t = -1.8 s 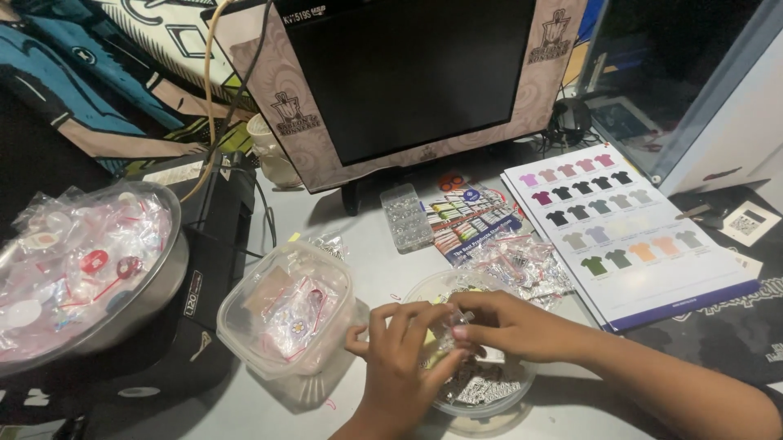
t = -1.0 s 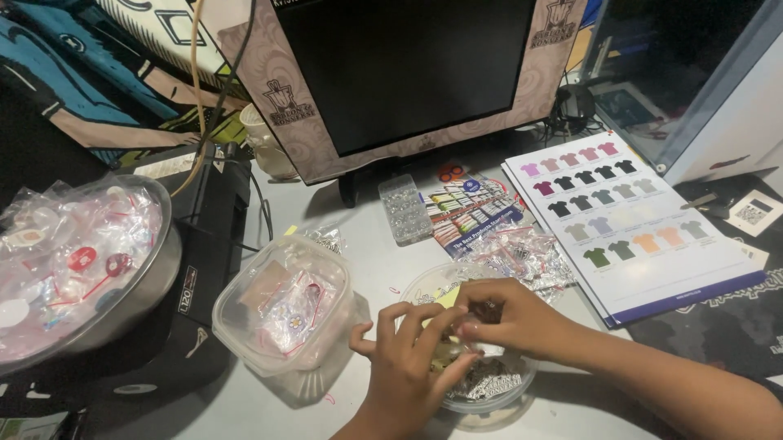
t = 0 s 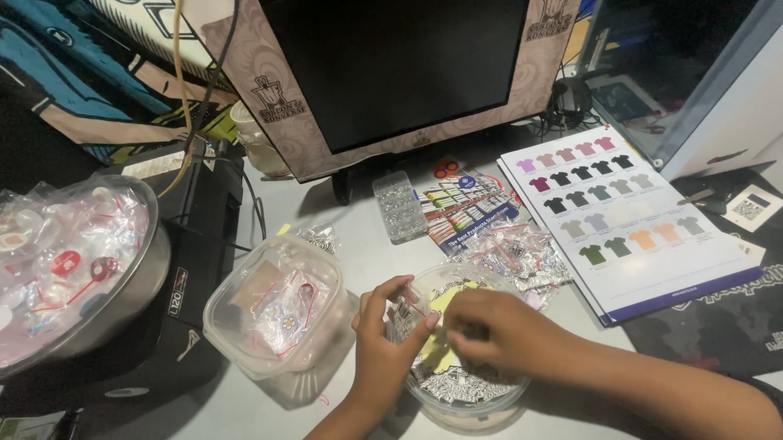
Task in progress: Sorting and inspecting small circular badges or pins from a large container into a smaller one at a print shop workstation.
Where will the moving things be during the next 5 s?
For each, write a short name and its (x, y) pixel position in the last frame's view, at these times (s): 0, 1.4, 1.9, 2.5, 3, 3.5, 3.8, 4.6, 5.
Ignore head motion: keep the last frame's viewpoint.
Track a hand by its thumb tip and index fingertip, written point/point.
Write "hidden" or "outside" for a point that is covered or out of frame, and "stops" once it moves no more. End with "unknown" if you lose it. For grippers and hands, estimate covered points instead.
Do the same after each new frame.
small clear zip bag with printed labels: (409, 318) (443, 337) (443, 335) (443, 336) (443, 334) (445, 336) (430, 326) (415, 319) (414, 321)
left hand: (434, 320)/(411, 282) (455, 346)/(445, 308) (457, 345)/(443, 302) (462, 345)/(451, 308) (464, 346)/(451, 306) (469, 349)/(453, 305) (454, 335)/(433, 293) (437, 323)/(417, 282) (439, 324)/(419, 282)
right hand: (450, 339)/(452, 340) (444, 333)/(461, 329) (448, 328)/(466, 332) (449, 322)/(462, 325) (450, 321)/(457, 319) (446, 327)/(444, 327) (455, 303)/(440, 300) (446, 316)/(437, 318) (461, 293)/(442, 273)

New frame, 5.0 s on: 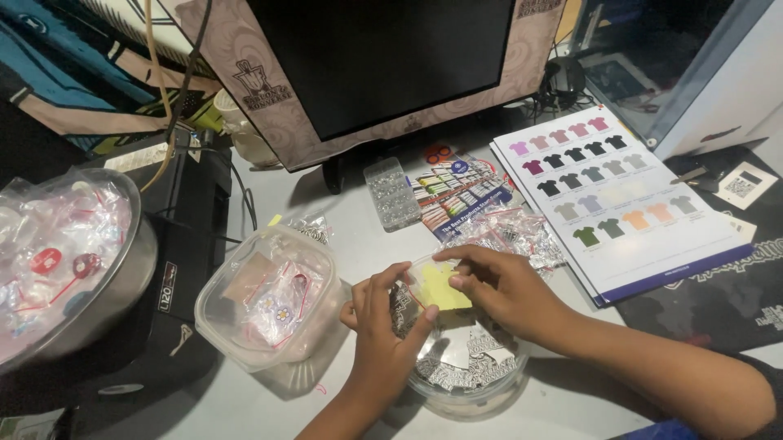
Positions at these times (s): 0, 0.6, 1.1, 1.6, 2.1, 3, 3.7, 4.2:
small clear zip bag with printed labels: (407, 308) (418, 311) (422, 310) (423, 313) (425, 314) (437, 317) (430, 310) (420, 303)
small black-and-white printed label: hidden hidden (448, 267) (449, 275) (439, 295) (444, 305) hidden hidden
left hand: (433, 311)/(412, 269) (441, 317)/(416, 272) (446, 323)/(420, 278) (444, 320)/(423, 278) (441, 321)/(426, 286) (446, 323)/(438, 290) (454, 327)/(424, 269) (412, 302)/(407, 281)
right hand: (454, 279)/(435, 259) (447, 304)/(437, 290) (456, 270)/(460, 271) (457, 274)/(457, 269) (450, 294)/(449, 291) (445, 303)/(458, 304) (436, 295)/(436, 296) (437, 293)/(442, 290)

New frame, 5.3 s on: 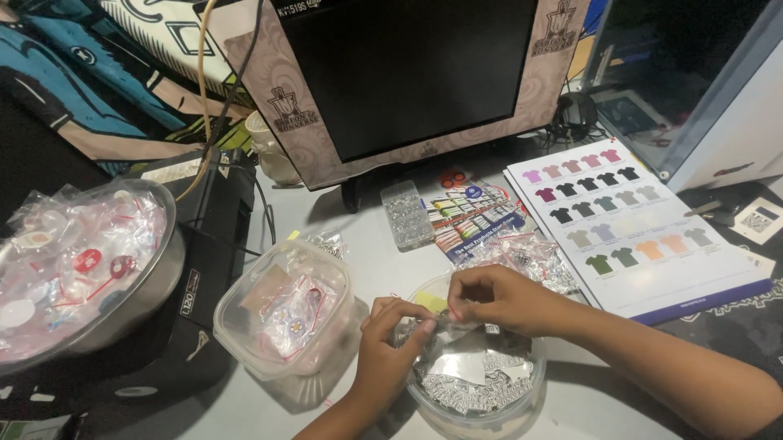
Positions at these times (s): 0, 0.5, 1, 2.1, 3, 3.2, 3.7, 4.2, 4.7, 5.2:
small clear zip bag with printed labels: (438, 330) (443, 332) (443, 333) (440, 327) (443, 322) (443, 321) (439, 314) (445, 310) (448, 307) (453, 310)
left hand: (434, 324)/(433, 321) (436, 327)/(437, 321) (435, 330)/(437, 322) (425, 318)/(424, 312) (425, 320)/(425, 303) (424, 320)/(426, 305) (416, 316)/(419, 306) (423, 318)/(423, 303) (425, 325)/(425, 307) (427, 326)/(427, 311)
right hand: (453, 314)/(457, 317) (448, 323)/(464, 319) (448, 324)/(468, 322) (455, 314)/(448, 315) (448, 315)/(475, 308) (449, 317)/(472, 311) (457, 305)/(453, 311) (460, 285)/(451, 287) (476, 276)/(473, 280) (475, 301)/(468, 293)

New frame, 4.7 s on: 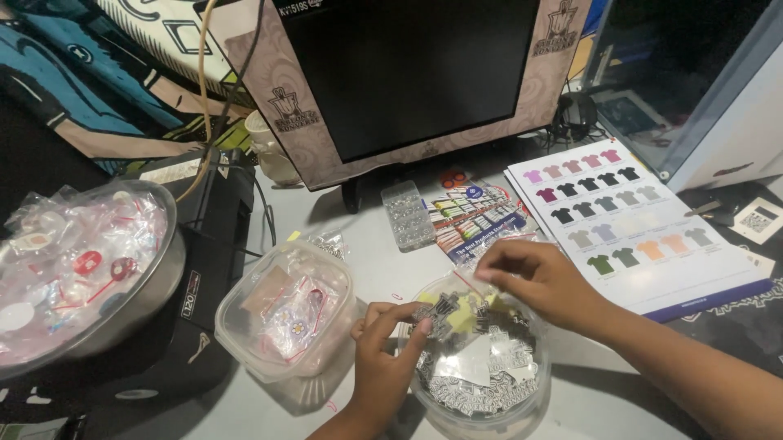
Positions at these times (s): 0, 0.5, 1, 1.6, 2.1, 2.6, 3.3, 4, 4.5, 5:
small clear zip bag with printed labels: (453, 308) (457, 311) (506, 248) hidden hidden hidden hidden hidden hidden hidden
small empty clear zip bag with red seal: hidden hidden hidden hidden (287, 297) (364, 321) (361, 317) (455, 345) (465, 360) (462, 357)
left hand: (429, 326)/(429, 308) (432, 327)/(431, 311) (372, 323)/(361, 303) (311, 329)/(306, 307) (290, 299)/(290, 280) (373, 341)/(386, 329) (379, 314)/(364, 310) (444, 357)/(433, 316) (457, 368)/(458, 336) (452, 356)/(449, 330)
right hand: (481, 277)/(478, 281) (480, 301)/(473, 294) (516, 235)/(514, 225) (504, 260)/(507, 235) (506, 259)/(507, 235) (510, 299)/(505, 297) (480, 333)/(481, 317) (476, 319)/(470, 324) (473, 343)/(470, 344) (470, 342)/(474, 347)

